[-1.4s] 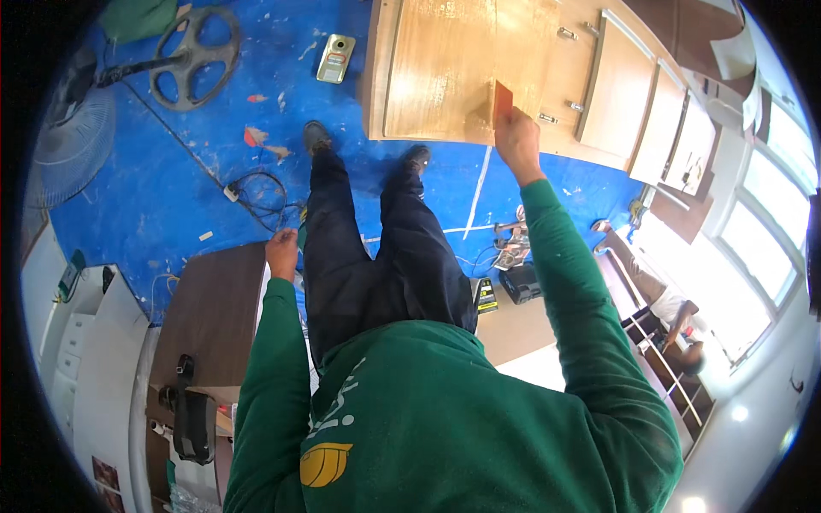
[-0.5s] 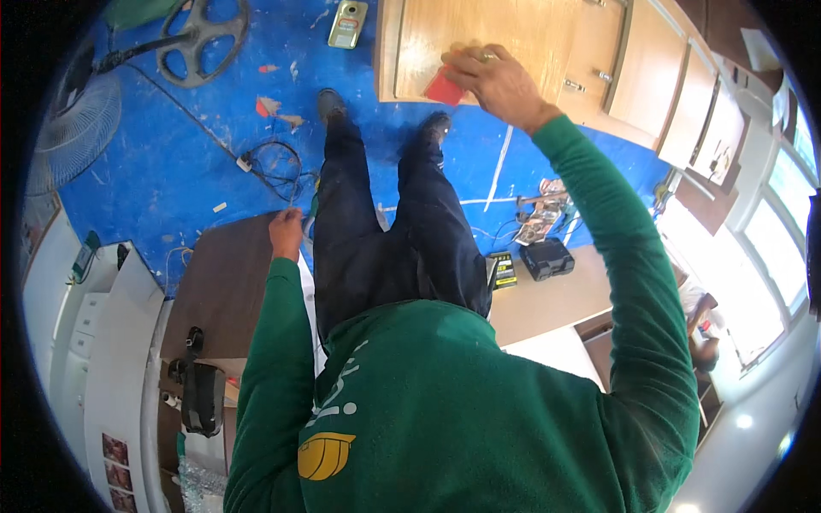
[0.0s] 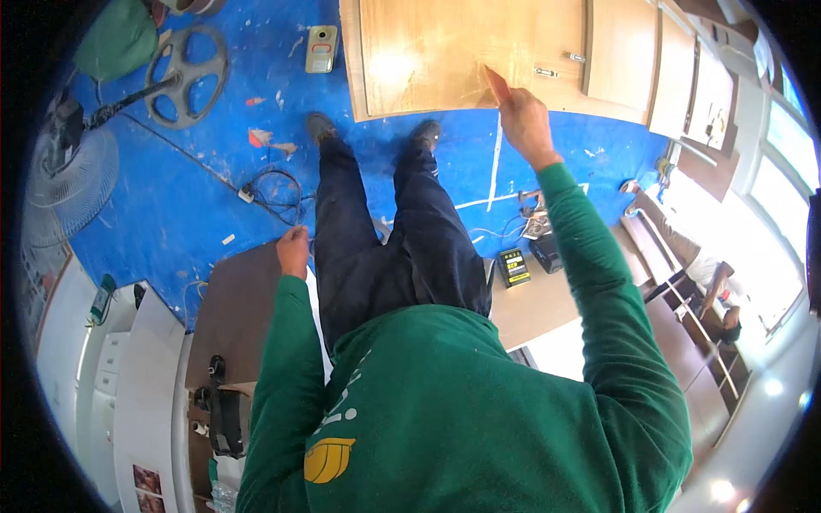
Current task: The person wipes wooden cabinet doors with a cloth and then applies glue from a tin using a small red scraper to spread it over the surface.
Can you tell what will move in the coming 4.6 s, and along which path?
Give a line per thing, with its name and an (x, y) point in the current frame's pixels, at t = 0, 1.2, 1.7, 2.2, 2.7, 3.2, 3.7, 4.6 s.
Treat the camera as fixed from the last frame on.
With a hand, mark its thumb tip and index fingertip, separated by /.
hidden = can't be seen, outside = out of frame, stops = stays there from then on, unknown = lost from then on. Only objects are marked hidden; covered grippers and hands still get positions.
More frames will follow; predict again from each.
small red scraper: (496, 85) (511, 93) (516, 57) (521, 92) (389, 82) (484, 54) outside outside
left hand: (303, 229)/(301, 229) (285, 215)/(285, 216) (283, 228)/(284, 227) (285, 224)/(283, 223) (280, 219)/(282, 218) (269, 219)/(271, 221) (273, 231)/(272, 227) (284, 236)/(288, 237)
right hand: (504, 99)/(503, 96) (528, 110)/(523, 100) (539, 69)/(528, 56) (528, 108)/(527, 104) (395, 96)/(400, 91) (470, 71)/(471, 64) outside outside

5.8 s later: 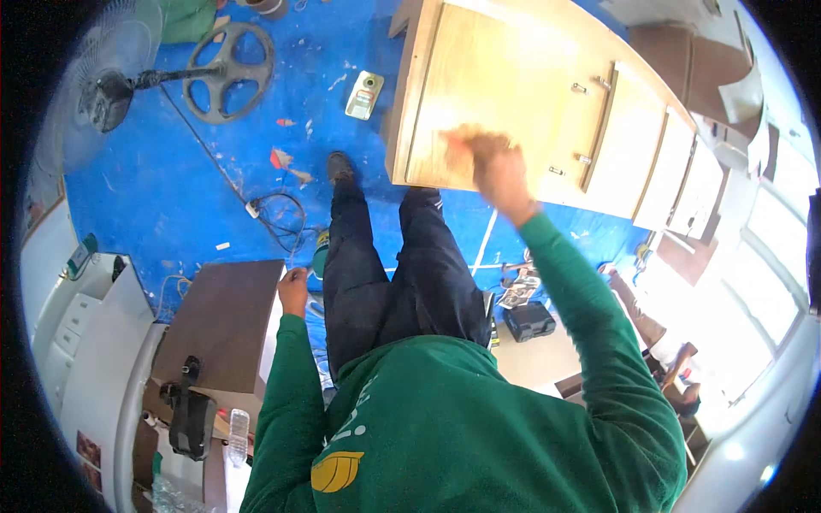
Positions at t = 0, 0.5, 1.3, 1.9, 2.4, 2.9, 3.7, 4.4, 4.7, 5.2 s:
small red scraper: (457, 140) (477, 21) (451, 58) (455, 176) (468, 15) (461, 9) (470, 100) (542, 48) (528, 93) (573, 87)
left hand: (300, 271)/(302, 273) (312, 288)/(312, 288) (310, 273)/(310, 272) (311, 268)/(311, 270) (304, 281)/(305, 283) (300, 281)/(300, 280) (304, 268)/(306, 269) (298, 278)/(298, 278) (299, 270)/(300, 274) (297, 255)/(297, 256)
right hand: (479, 153)/(467, 143) (486, 28)/(484, 24) (475, 74)/(465, 63) (477, 183)/(468, 171) (483, 22)/(480, 17) (483, 16)/(477, 12) (496, 118)/(486, 105) (559, 61)/(551, 50) (541, 112)/(538, 96) (567, 99)/(566, 104)

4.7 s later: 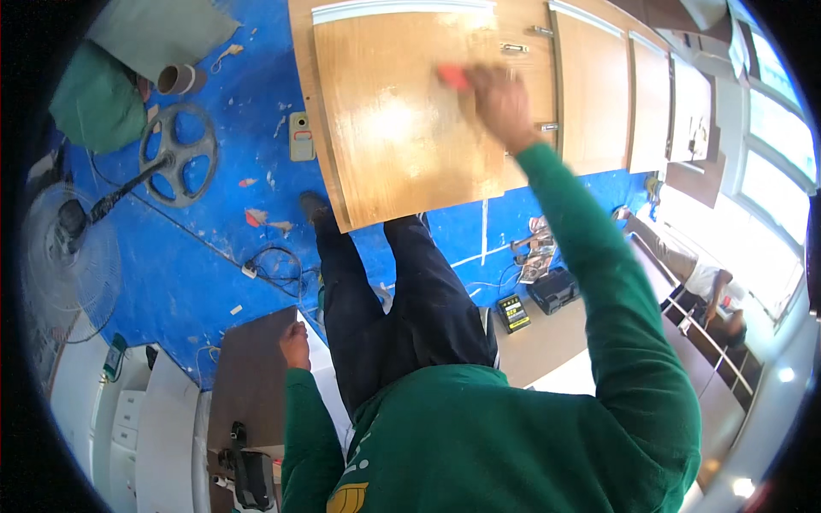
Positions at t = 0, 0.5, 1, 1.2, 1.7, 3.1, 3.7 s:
small red scraper: (453, 77) (503, 50) (437, 59) (476, 34) (474, 137) (456, 193) (381, 29)
left hand: (301, 325)/(304, 326) (295, 311)/(296, 311) (299, 318)/(300, 317) (295, 317)/(296, 317) (301, 314)/(302, 313) (296, 311)/(297, 310) (304, 318)/(304, 320)
right hand: (475, 93)/(465, 76) (499, 67)/(503, 72) (469, 65)/(466, 60) (499, 41)/(486, 29) (492, 149)/(485, 133) (456, 219)/(457, 208) (409, 36)/(402, 28)

